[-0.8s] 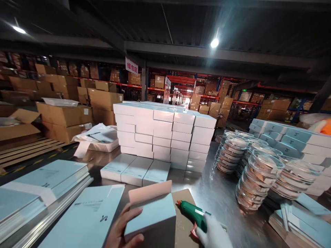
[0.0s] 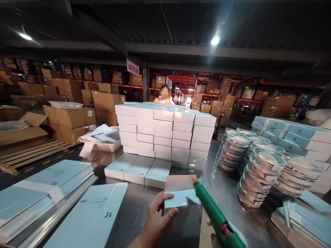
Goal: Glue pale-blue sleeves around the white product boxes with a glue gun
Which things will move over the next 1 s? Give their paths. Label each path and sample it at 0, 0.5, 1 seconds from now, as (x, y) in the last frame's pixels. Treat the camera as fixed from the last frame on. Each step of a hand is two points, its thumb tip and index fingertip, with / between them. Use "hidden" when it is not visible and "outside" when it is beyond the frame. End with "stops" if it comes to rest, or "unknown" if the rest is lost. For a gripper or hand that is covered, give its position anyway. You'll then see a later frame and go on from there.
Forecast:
pale-blue product box: (182, 210) (183, 214) (183, 221)
left hand: (176, 208)/(174, 198) (178, 213)/(174, 202) (173, 216)/(173, 204)

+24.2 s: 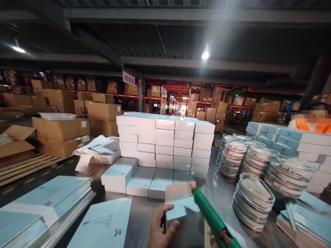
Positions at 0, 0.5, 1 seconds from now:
pale-blue product box: (183, 219) (184, 222) (187, 227)

